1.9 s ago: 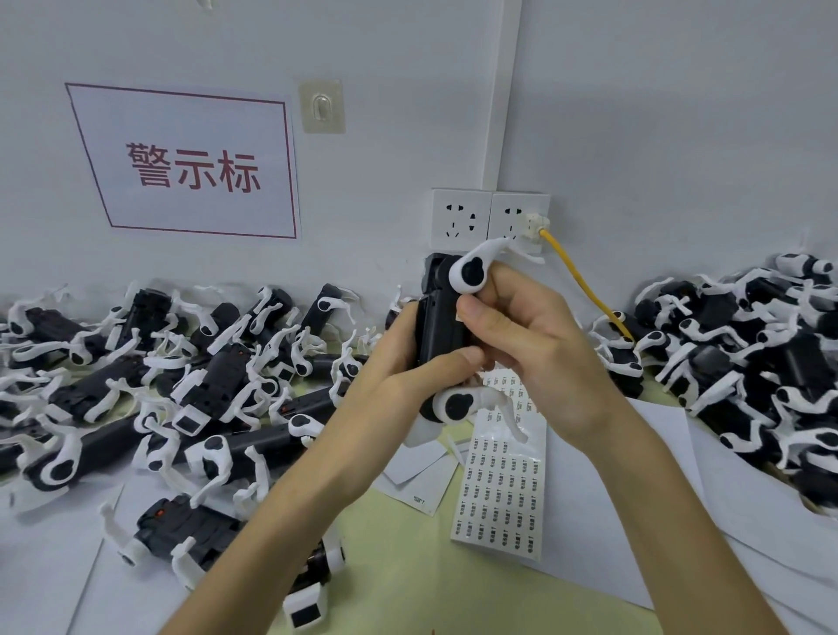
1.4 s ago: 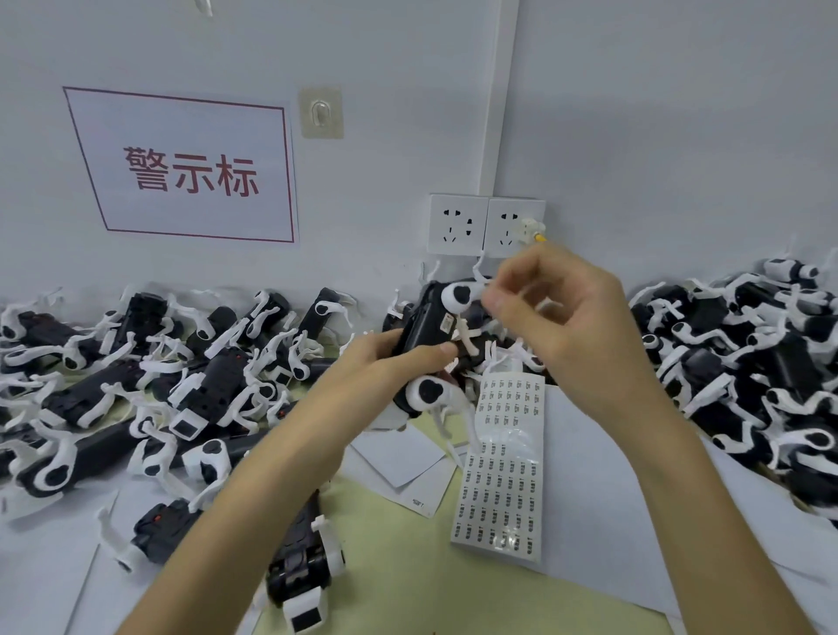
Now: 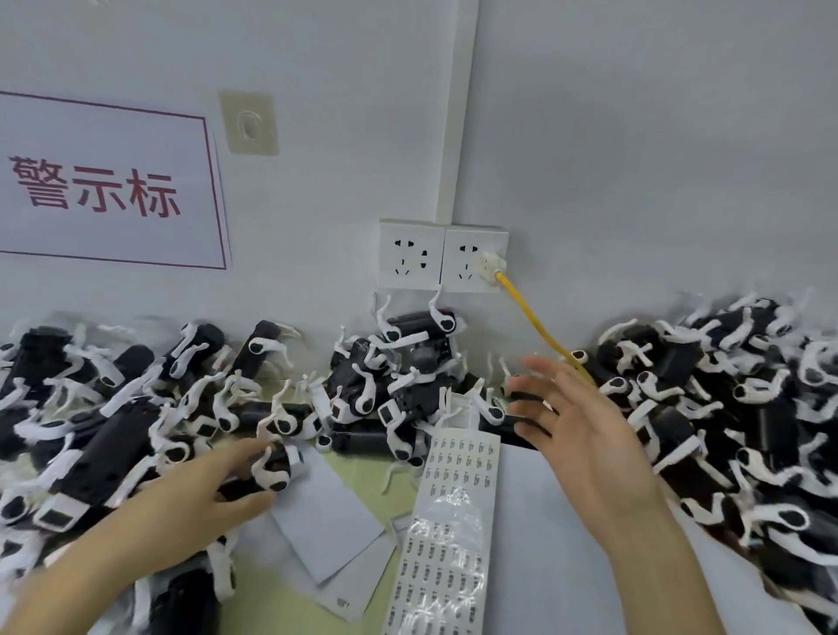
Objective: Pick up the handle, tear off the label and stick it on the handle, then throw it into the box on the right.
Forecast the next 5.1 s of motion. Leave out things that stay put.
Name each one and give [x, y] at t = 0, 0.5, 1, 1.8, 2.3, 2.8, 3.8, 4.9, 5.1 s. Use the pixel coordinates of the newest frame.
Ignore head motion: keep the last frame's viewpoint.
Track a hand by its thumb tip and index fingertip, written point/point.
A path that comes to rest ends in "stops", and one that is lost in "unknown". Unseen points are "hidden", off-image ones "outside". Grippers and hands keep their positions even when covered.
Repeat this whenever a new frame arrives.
black and white toy handle: [249, 479] [277, 448] [295, 401] [302, 408] [311, 485] [242, 416] [269, 508] [242, 495] [249, 502]
label sheet with white backing paper: [446, 537] [446, 537] [446, 537] [446, 537] [446, 537] [446, 537] [411, 485] [364, 538] [379, 535]
left hand: [274, 494]/[277, 440] [247, 399]/[260, 407] [237, 382]/[244, 376] [256, 381]/[288, 338] [357, 513]/[383, 474] [300, 384]/[326, 393] [318, 554]/[370, 481] [305, 518]/[375, 440] [317, 516]/[377, 439]
right hand: [556, 375]/[520, 363] [496, 386]/[468, 383] [304, 456]/[319, 397] [383, 399]/[366, 363] [369, 401]/[340, 375] [486, 449]/[505, 432] [438, 414]/[429, 358] [383, 427]/[390, 424] [398, 411]/[392, 419]

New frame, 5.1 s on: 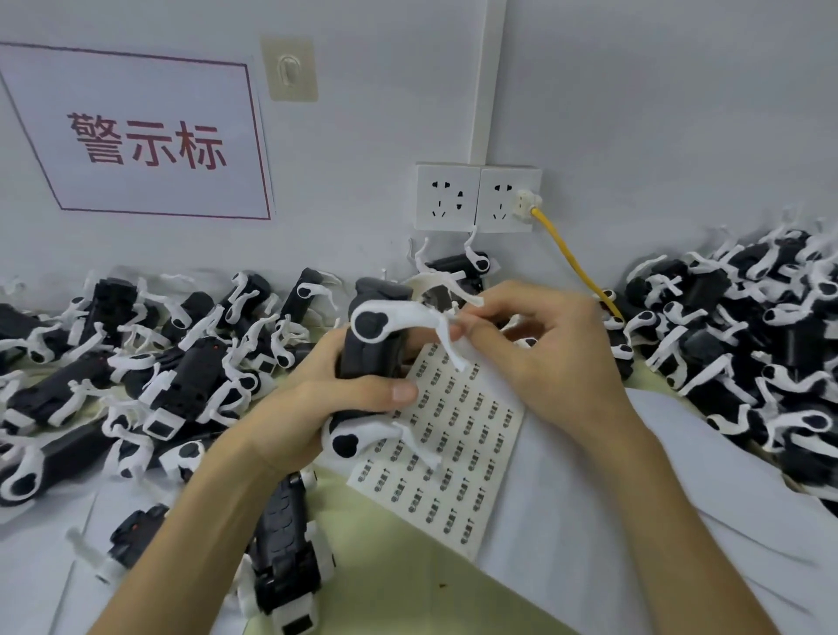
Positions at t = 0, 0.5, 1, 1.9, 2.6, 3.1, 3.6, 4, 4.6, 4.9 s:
black and white toy handle: [368, 365] [367, 362] [361, 370] [369, 375] [377, 372] [370, 361] [358, 349] [369, 361] [355, 354] [366, 339]
label sheet with white backing paper: [445, 432] [454, 414] [444, 417] [445, 423] [451, 440] [445, 410] [402, 473] [438, 491] [418, 540] [418, 540]
left hand: [415, 387]/[455, 333] [418, 384]/[451, 323] [406, 404]/[443, 346] [410, 415]/[446, 356] [412, 416]/[454, 337] [409, 407]/[430, 353] [405, 387]/[427, 326] [410, 410]/[424, 345] [404, 392]/[429, 335] [429, 363]/[427, 327]
right hand: [463, 319]/[459, 326] [458, 318]/[458, 309] [456, 322]/[453, 316] [468, 333]/[473, 318] [470, 324]/[481, 337] [495, 298]/[492, 291] [485, 301]/[479, 250] [469, 315]/[466, 275] [462, 317]/[462, 316] [450, 320]/[454, 327]

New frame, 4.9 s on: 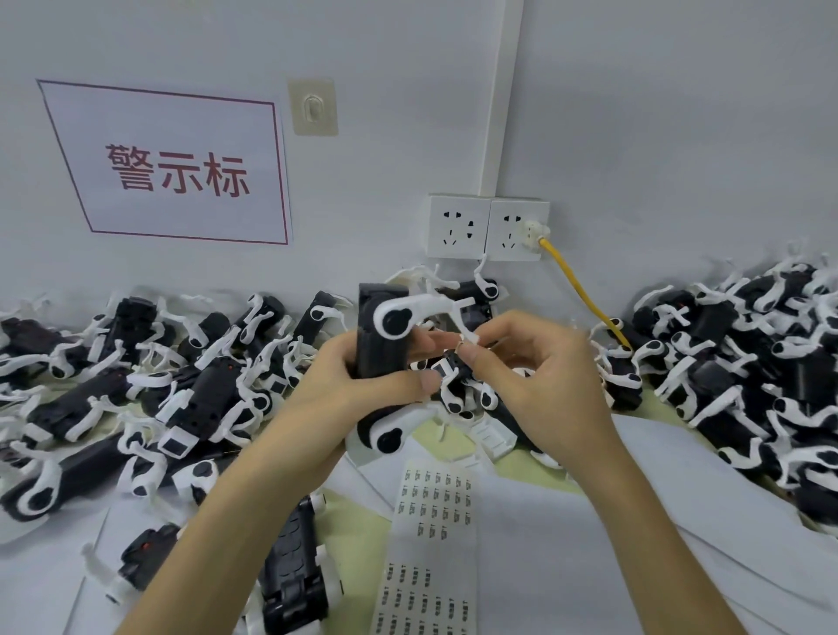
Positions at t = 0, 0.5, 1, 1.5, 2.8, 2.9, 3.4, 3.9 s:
black and white toy handle: [381, 363] [364, 343] [409, 362] [410, 363] [408, 363] [410, 364] [405, 361] [417, 370]
left hand: [441, 387]/[440, 352] [418, 355]/[407, 344] [462, 391]/[440, 351] [467, 395]/[442, 352] [458, 387]/[451, 353] [461, 384]/[457, 349] [453, 388]/[450, 349] [463, 397]/[460, 377]
right hand: [461, 345]/[465, 352] [496, 320]/[492, 317] [443, 340]/[443, 352] [443, 342]/[440, 350] [438, 330]/[439, 348] [430, 327]/[437, 339] [425, 334]/[420, 319] [469, 343]/[454, 325]

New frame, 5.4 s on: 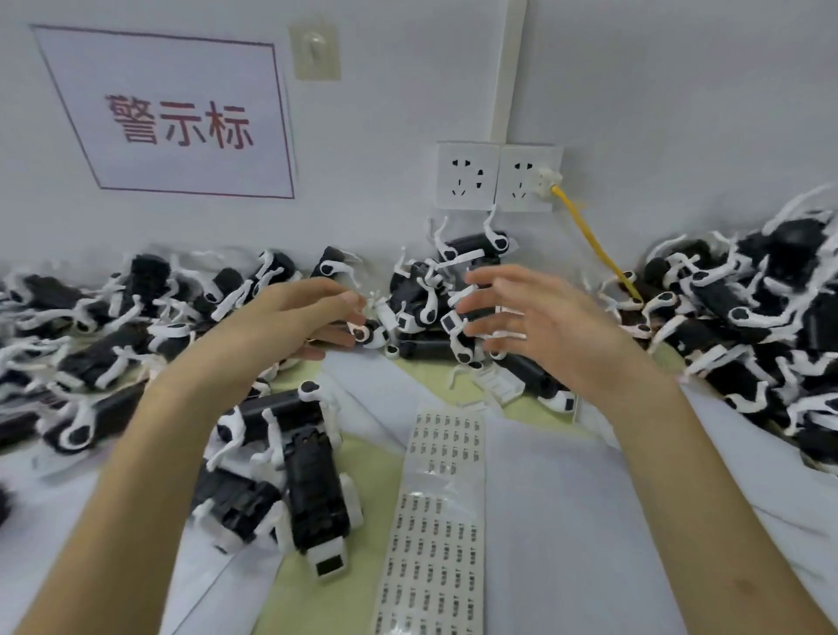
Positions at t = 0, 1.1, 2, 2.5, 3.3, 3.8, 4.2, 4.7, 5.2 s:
black and white toy handle: [275, 416] [411, 351] [401, 314] [343, 284] [335, 317] [385, 381] [371, 359] [384, 354] [397, 345]
black and white toy handle: [314, 487] [314, 487] [314, 487] [311, 451] [355, 452] stops
label sheet with white backing paper: [436, 524] [436, 524] [436, 524] [436, 524] [436, 474] [468, 431] [461, 398] [449, 400] [452, 392]
left hand: [356, 293]/[373, 302] [403, 361]/[425, 318] [401, 289]/[432, 325] [359, 261]/[383, 267] [381, 357]/[399, 338] [408, 436]/[472, 369] [400, 417]/[457, 345] [411, 413]/[440, 391] [430, 395]/[447, 381]
right hand: [491, 283]/[463, 281] [440, 305]/[413, 298] [434, 273]/[441, 228] [354, 405]/[335, 402] [481, 349]/[468, 331] [508, 289]/[502, 276] [464, 339]/[465, 308] [459, 343]/[459, 320] [459, 329]/[459, 301]

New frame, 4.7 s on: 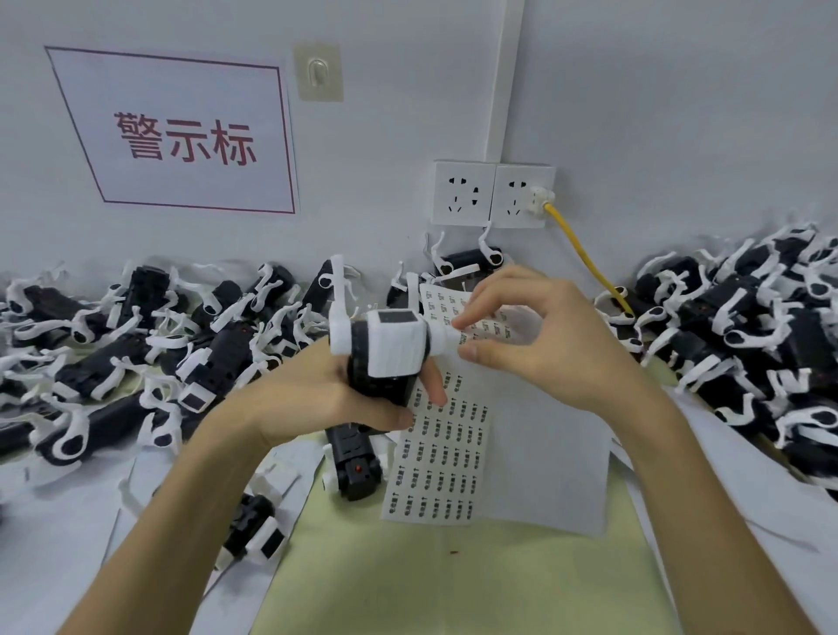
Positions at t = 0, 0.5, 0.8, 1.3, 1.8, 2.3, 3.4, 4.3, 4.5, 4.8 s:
black and white toy handle: [386, 360] [395, 351] [398, 352] [397, 354] [379, 329] [383, 337] [380, 326] [384, 331] [385, 332] [389, 337]
label sheet with white backing paper: [448, 406] [449, 398] [464, 398] [457, 389] [470, 388] [468, 390] [473, 379] [483, 499] stops
left hand: [410, 421]/[439, 398] [430, 403]/[446, 389] [420, 393]/[447, 382] [421, 390]/[458, 367] [419, 383]/[436, 318] [418, 390]/[437, 304] [426, 373]/[443, 273] [431, 368]/[456, 291] [434, 370]/[460, 296] [437, 374]/[464, 300]
right hand: [459, 353]/[459, 331] [458, 339]/[458, 312] [463, 317]/[454, 304] [463, 320]/[464, 301] [462, 304]/[463, 283] [459, 300]/[463, 284] [465, 304]/[469, 302] [481, 306]/[483, 293] [479, 307]/[481, 285] [476, 298]/[480, 290]

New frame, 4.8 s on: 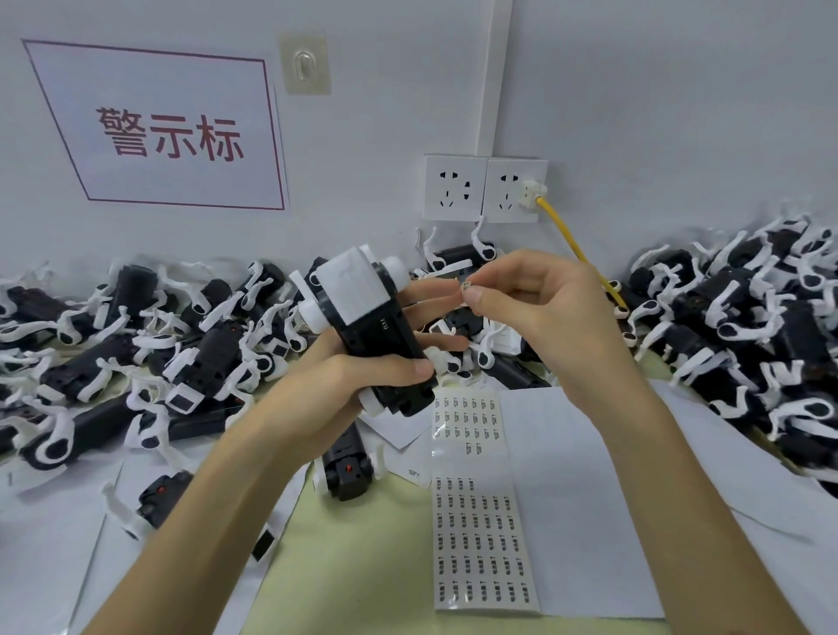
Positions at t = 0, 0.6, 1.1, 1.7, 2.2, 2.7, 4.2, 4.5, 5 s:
black and white toy handle: [377, 334] [357, 304] [338, 291] [460, 263] [422, 324] [389, 316] [397, 307] stops
left hand: [427, 371]/[453, 295] [379, 278]/[412, 252] [320, 251]/[337, 257] [373, 286]/[397, 292] [456, 350]/[449, 331] [419, 319]/[423, 325] [439, 328]/[421, 288] [434, 328]/[418, 288] [441, 323]/[419, 286]
right hand: [466, 293]/[469, 285] [464, 268]/[467, 266] [373, 357]/[417, 234] [494, 262]/[549, 198] [452, 277]/[474, 234] [472, 273]/[466, 261] [428, 282]/[423, 291] stops

